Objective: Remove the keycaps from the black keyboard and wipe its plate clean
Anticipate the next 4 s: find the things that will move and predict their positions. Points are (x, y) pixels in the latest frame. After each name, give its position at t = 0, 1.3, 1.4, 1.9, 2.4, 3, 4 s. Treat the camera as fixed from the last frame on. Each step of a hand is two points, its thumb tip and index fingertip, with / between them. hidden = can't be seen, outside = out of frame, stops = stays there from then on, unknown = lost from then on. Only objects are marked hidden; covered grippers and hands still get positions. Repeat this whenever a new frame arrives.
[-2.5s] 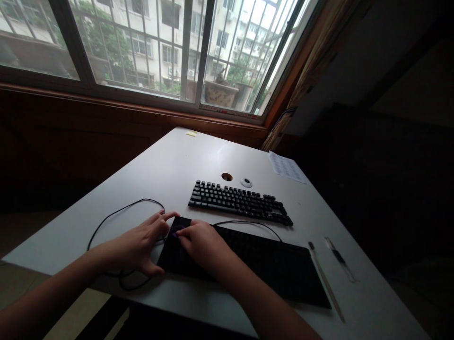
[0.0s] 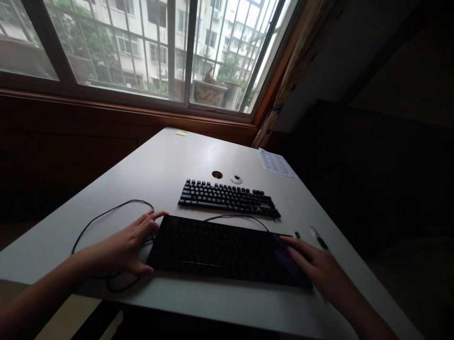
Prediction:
purple cleaning cloth: (289, 259) (236, 242) (235, 240) (221, 241) (219, 241) (216, 237) (219, 236)
white toothbrush: (309, 264) (309, 264) (309, 264) (309, 264) (326, 267) (243, 233) (241, 221)
left hand: (148, 269)/(157, 239) (212, 237)/(216, 238) (212, 237)/(215, 238) (201, 227)/(203, 228) (197, 226)/(198, 227) (201, 224)/(203, 223) (207, 227)/(211, 226)
right hand: (290, 249)/(281, 239) (242, 248)/(244, 244) (246, 247)/(247, 244) (312, 261)/(314, 260) (316, 270)/(322, 278) (227, 233)/(226, 232) (213, 243)/(223, 222)

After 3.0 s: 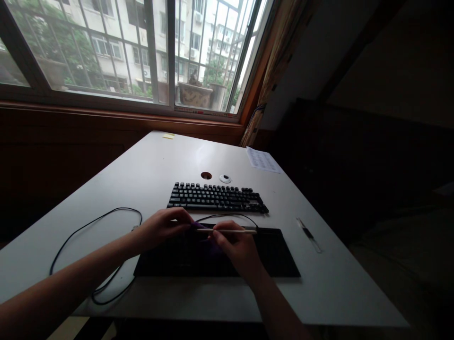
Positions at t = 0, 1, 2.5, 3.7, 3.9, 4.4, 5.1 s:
purple cleaning cloth: (206, 238) (208, 237) (205, 229) (163, 231) (162, 234) (181, 230) (225, 233)
white toothbrush: (227, 231) (225, 220) (232, 234) (190, 231) (189, 236) (201, 233) (250, 230)
left hand: (190, 226)/(192, 225) (195, 229)/(199, 228) (162, 240)/(167, 209) (144, 279)/(156, 225) (144, 280)/(156, 226) (143, 278)/(155, 230) (142, 272)/(153, 231)
right hand: (216, 233)/(214, 233) (202, 244)/(211, 222) (212, 232)/(208, 228) (167, 237)/(166, 234) (167, 242)/(167, 236) (182, 243)/(177, 239) (240, 235)/(224, 234)

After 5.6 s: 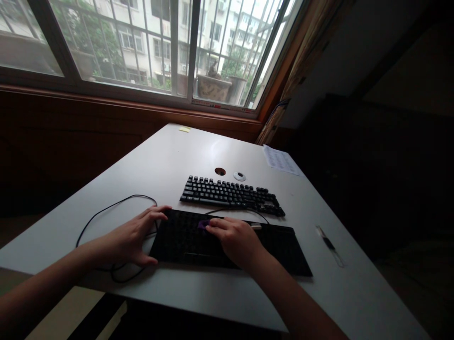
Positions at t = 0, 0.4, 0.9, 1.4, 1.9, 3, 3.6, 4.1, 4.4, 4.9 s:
purple cleaning cloth: (204, 227) (212, 228) (233, 237) (215, 232) (213, 233) (226, 248) (200, 236) (189, 237) (199, 245) (187, 243)
white toothbrush: (238, 226) (246, 230) (269, 242) (250, 236) (246, 242) (253, 249) (230, 240) (221, 239) (227, 244) (217, 252)
right hand: (218, 232)/(205, 229) (226, 235)/(212, 232) (248, 244)/(232, 239) (231, 240)/(216, 236) (221, 245)/(211, 238) (233, 251)/(220, 246) (209, 245)/(197, 242) (197, 246)/(187, 241) (208, 250)/(193, 241) (190, 260)/(182, 251)

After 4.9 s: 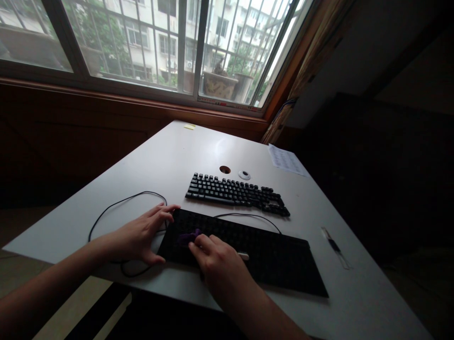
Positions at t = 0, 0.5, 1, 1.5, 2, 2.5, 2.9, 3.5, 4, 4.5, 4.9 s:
purple cleaning cloth: (192, 239) (198, 239) (209, 247) (205, 248) (201, 246) (201, 244) (199, 246) (219, 252) (235, 261) (257, 260) (254, 255)
white toothbrush: (221, 249) (223, 250) (239, 252) (241, 253) (236, 252) (227, 243) (233, 248) (264, 262) (288, 265) (304, 265) (305, 263)
right hand: (195, 255)/(187, 246) (212, 253)/(195, 240) (222, 255)/(209, 242) (231, 254)/(215, 245) (215, 252)/(204, 243) (208, 252)/(193, 235) (208, 256)/(197, 243) (238, 264)/(222, 249) (273, 266)/(250, 254) (295, 265)/(284, 251) (286, 263)/(263, 249)

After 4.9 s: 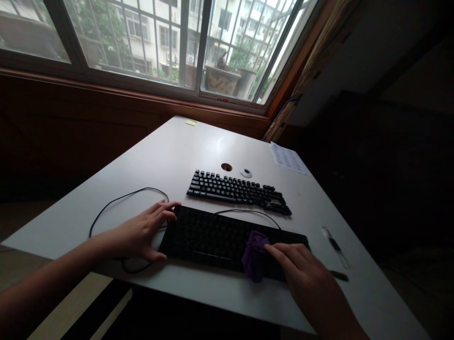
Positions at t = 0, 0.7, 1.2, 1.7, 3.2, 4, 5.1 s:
purple cleaning cloth: (255, 253) (255, 250) (246, 260) (249, 254) (241, 250) (241, 250) (233, 240)
white toothbrush: (307, 263) (278, 263) (268, 264) (284, 251) (271, 252) (278, 254) (268, 245)
right hand: (288, 262)/(265, 247) (278, 266)/(253, 259) (261, 259)/(249, 248) (272, 249)/(254, 241) (255, 253)/(242, 250) (262, 256)/(246, 249) (244, 250)/(234, 248)

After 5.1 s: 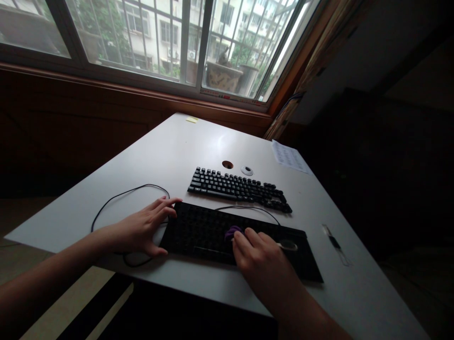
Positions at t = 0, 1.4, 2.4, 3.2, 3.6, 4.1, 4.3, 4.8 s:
purple cleaning cloth: (233, 236) (245, 237) (239, 242) (233, 239) (234, 236) (232, 237) (233, 235) (233, 244)
white toothbrush: (268, 242) (295, 281) (263, 262) (260, 265) (253, 270) (256, 270) (252, 268) (263, 258)
right hand: (244, 246)/(234, 244) (267, 256)/(267, 245) (244, 243)/(240, 253) (239, 247)/(242, 263) (236, 248)/(234, 261) (236, 249)/(235, 262) (236, 248)/(236, 262) (240, 243)/(243, 260)

